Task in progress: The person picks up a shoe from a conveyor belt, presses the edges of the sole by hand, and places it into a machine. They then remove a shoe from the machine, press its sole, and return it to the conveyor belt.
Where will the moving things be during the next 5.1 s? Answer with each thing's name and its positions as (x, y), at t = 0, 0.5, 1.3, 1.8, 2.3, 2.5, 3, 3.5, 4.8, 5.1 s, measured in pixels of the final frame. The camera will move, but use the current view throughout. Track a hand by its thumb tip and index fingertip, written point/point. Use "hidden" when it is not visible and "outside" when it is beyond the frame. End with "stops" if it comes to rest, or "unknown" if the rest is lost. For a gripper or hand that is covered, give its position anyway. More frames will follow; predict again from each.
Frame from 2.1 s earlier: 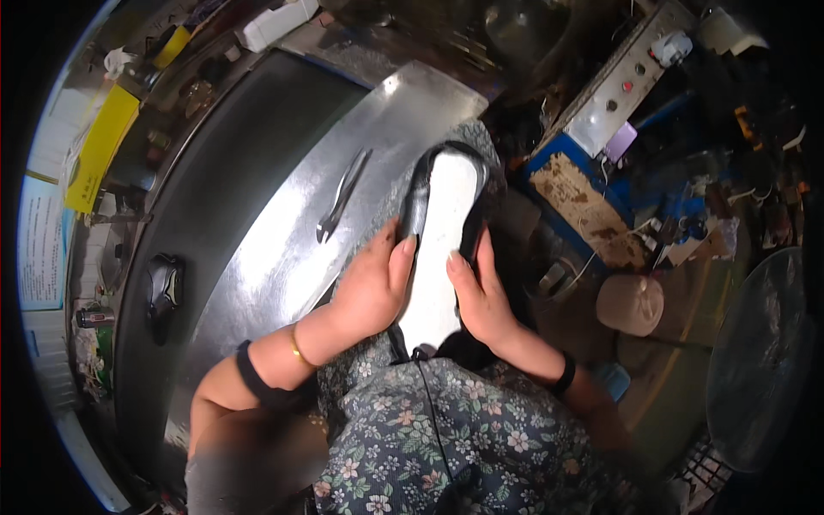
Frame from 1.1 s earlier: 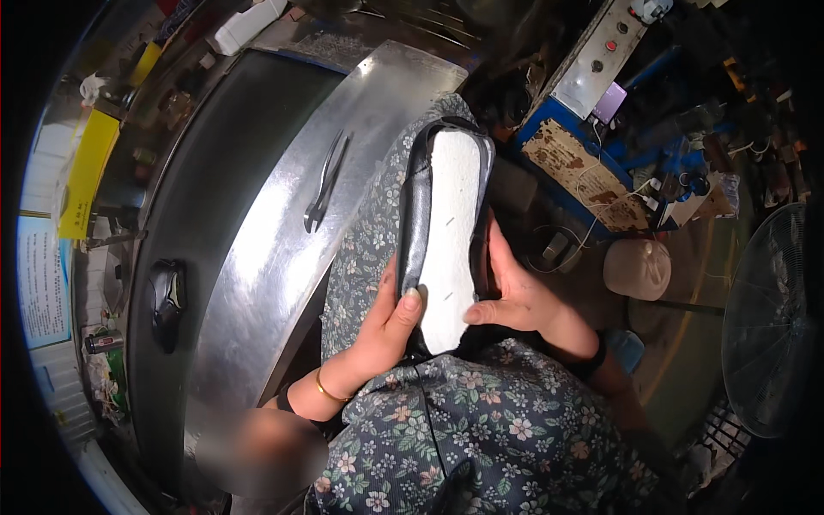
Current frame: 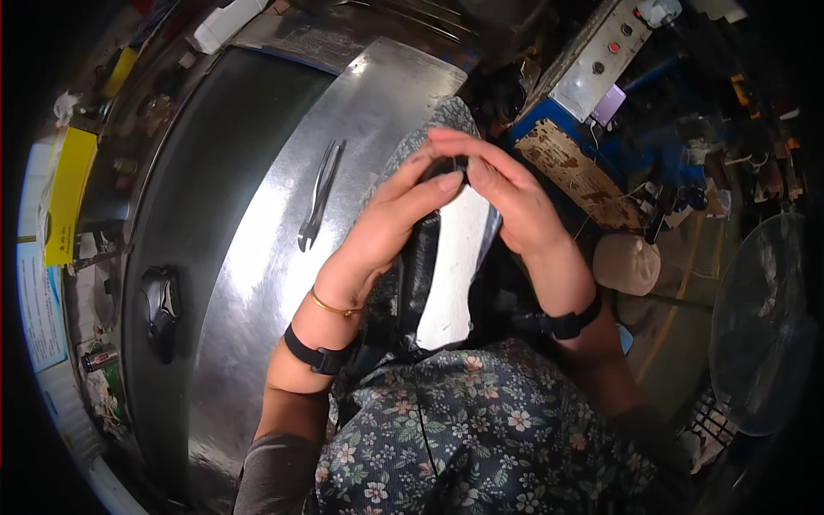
black leather shoe with white sole: (451, 255) (451, 252) (506, 290) (501, 277) (439, 38) (422, 15) stops
black leather shoe with white sole: (160, 310) (160, 310) (160, 310) (160, 310) (160, 310) (160, 310) (160, 310) (164, 267) outside (670, 492)
left hand: (455, 172)/(462, 154) (461, 180)/(462, 150) (562, 256)/(570, 195) (401, 222)/(405, 210) (419, 209)/(423, 197) (410, 218)/(412, 204) (306, 240)/(308, 226) (182, 307)/(171, 321) (429, 165)/(452, 160) (462, 256)/(427, 157)
right hand: (469, 163)/(439, 149) (480, 174)/(464, 138) (594, 207)/(554, 169) (572, 270)/(561, 241) (444, 38)/(460, 27) (398, 92)/(395, 79) (428, 215)/(409, 190) (427, 212)/(411, 188) (438, 261)/(446, 192) (436, 229)/(439, 166)

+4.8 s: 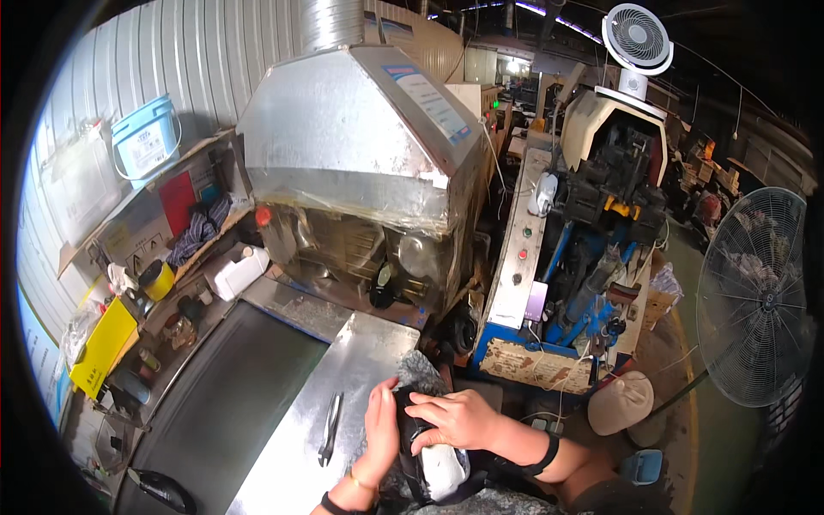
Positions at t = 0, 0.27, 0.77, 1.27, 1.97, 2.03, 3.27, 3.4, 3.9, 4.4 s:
black leather shoe with white sole: (433, 453) (434, 446) (433, 448) (435, 447) (429, 441) (426, 447) (406, 443) (397, 446) (405, 450) (415, 462)
left hand: (401, 398)/(415, 393) (433, 445)/(399, 393) (432, 433)/(406, 388) (434, 435)/(409, 387) (432, 436)/(409, 400) (428, 439)/(405, 399) (376, 424)/(377, 421) (377, 427)/(359, 420) (369, 449)/(378, 436) (406, 417)/(403, 400)
right hand: (416, 449)/(412, 410) (411, 431)/(405, 397) (419, 424)/(416, 404) (420, 431)/(416, 403) (431, 430)/(427, 395) (436, 449)/(436, 419) (421, 445)/(432, 413) (410, 454)/(423, 417) (422, 458)/(434, 419) (447, 411)/(432, 397)

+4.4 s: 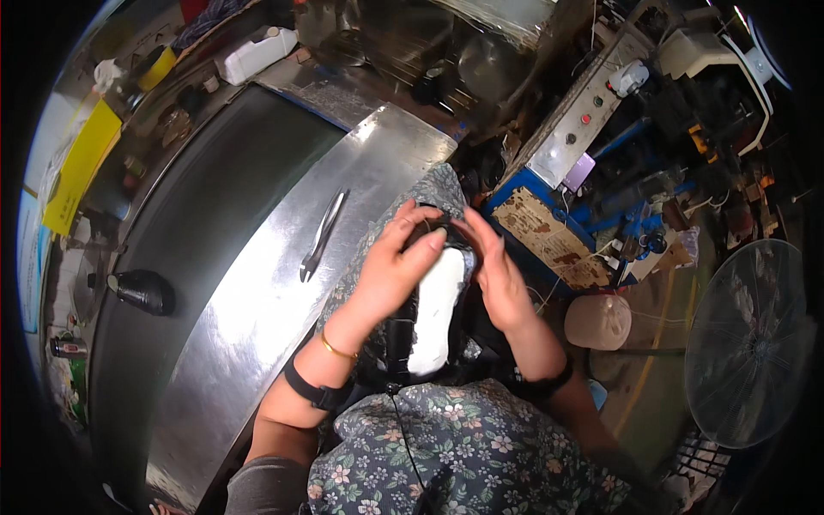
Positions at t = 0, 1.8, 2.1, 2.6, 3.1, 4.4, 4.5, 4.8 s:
black leather shoe with white sole: (431, 303) (428, 153) (400, 75) stops
black leather shoe with white sole: (142, 291) (142, 291) (142, 291) (155, 269) (168, 257) (452, 274) stops
left hand: (435, 235)/(433, 213) (283, 242)/(286, 239) (261, 290)/(260, 285) (193, 268)/(159, 280) (141, 282)/(157, 286) (452, 280)/(427, 216) (449, 271)/(427, 205) (458, 238)/(458, 182)
right hand: (485, 244)/(465, 220) (503, 173)/(482, 164) (397, 102)/(421, 87) (494, 274)/(490, 268) (486, 236)/(478, 229) (456, 260)/(449, 220) (454, 250)/(452, 207) (474, 287)/(471, 259)

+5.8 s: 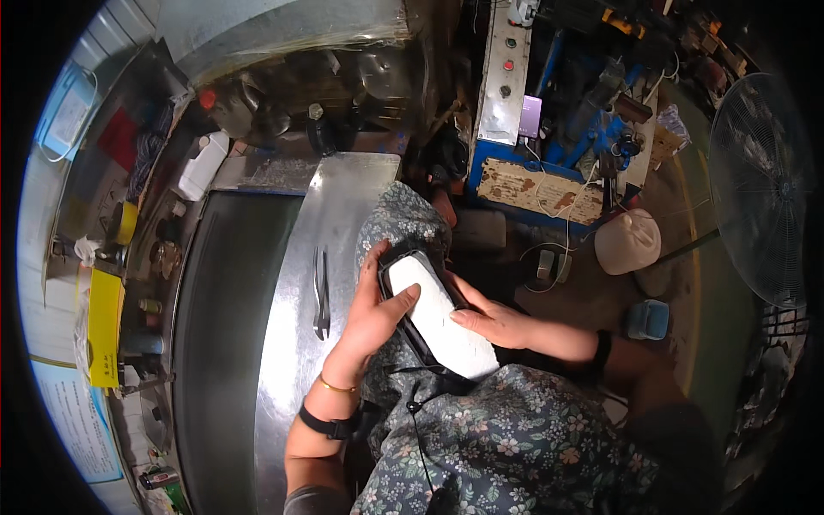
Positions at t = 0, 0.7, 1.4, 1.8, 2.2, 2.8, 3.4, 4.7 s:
black leather shoe with white sole: (435, 313) (393, 317) (402, 323) (406, 332) (401, 308) (389, 298) (403, 309) (396, 332)
left hand: (413, 289)/(387, 242) (328, 296)/(339, 286) (377, 318)/(354, 296) (345, 238)/(374, 224) (400, 255)/(394, 233) (384, 251)/(379, 234) (401, 267)/(380, 230) (392, 357)/(408, 342)
right hand: (451, 313)/(445, 267) (412, 307)/(410, 276) (416, 305)/(419, 264) (431, 315)/(426, 269) (404, 230)/(378, 231) (401, 260)/(381, 230) (410, 289)/(400, 237) (435, 372)/(429, 288)

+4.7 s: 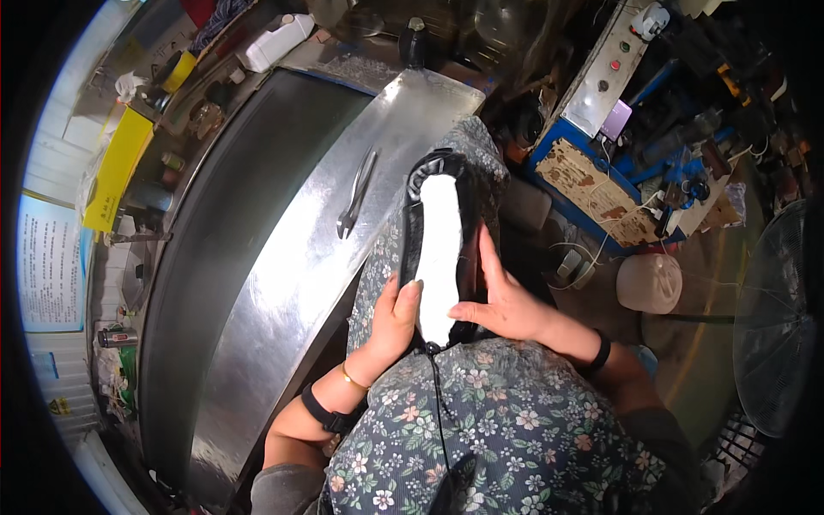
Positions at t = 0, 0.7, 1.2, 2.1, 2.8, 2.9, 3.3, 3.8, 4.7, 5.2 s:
black leather shoe with white sole: (438, 251) (444, 239) (514, 280) (417, 42) stops
left hand: (412, 281)/(430, 274) (452, 298)/(436, 265) (458, 299)/(475, 248) (330, 264)/(316, 248) (336, 254)/(322, 238) (355, 246)/(336, 221) (477, 285)/(488, 275) (482, 267)/(490, 254) (512, 227)/(515, 221) (490, 243)/(495, 237)
right hand: (453, 312)/(479, 226) (460, 215)/(477, 167) (584, 282)/(563, 268) (408, 50)/(440, 35) (564, 235)/(564, 235) (551, 256)/(547, 260) (439, 306)/(437, 302) (448, 254)/(432, 246) (500, 271)/(464, 286) (479, 299)/(445, 313)

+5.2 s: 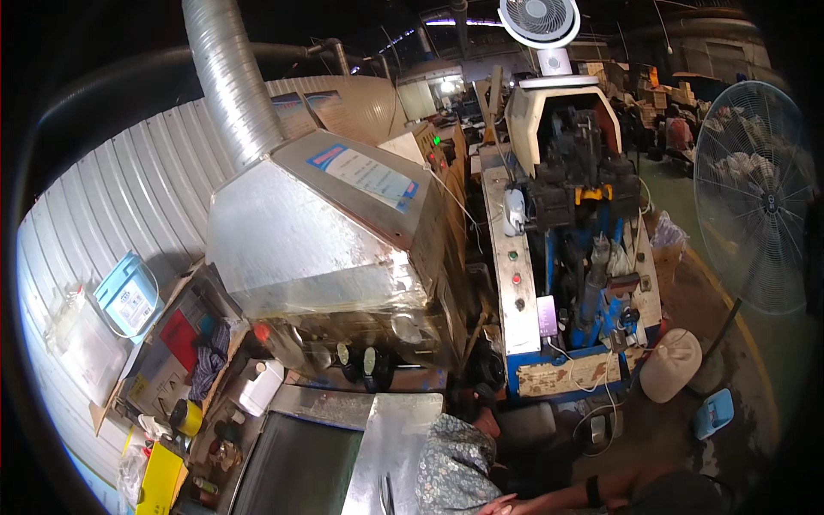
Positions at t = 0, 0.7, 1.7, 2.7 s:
left hand: (499, 497)/(505, 486) (517, 503)/(522, 495) (510, 505)/(518, 495) (510, 503)/(518, 493)

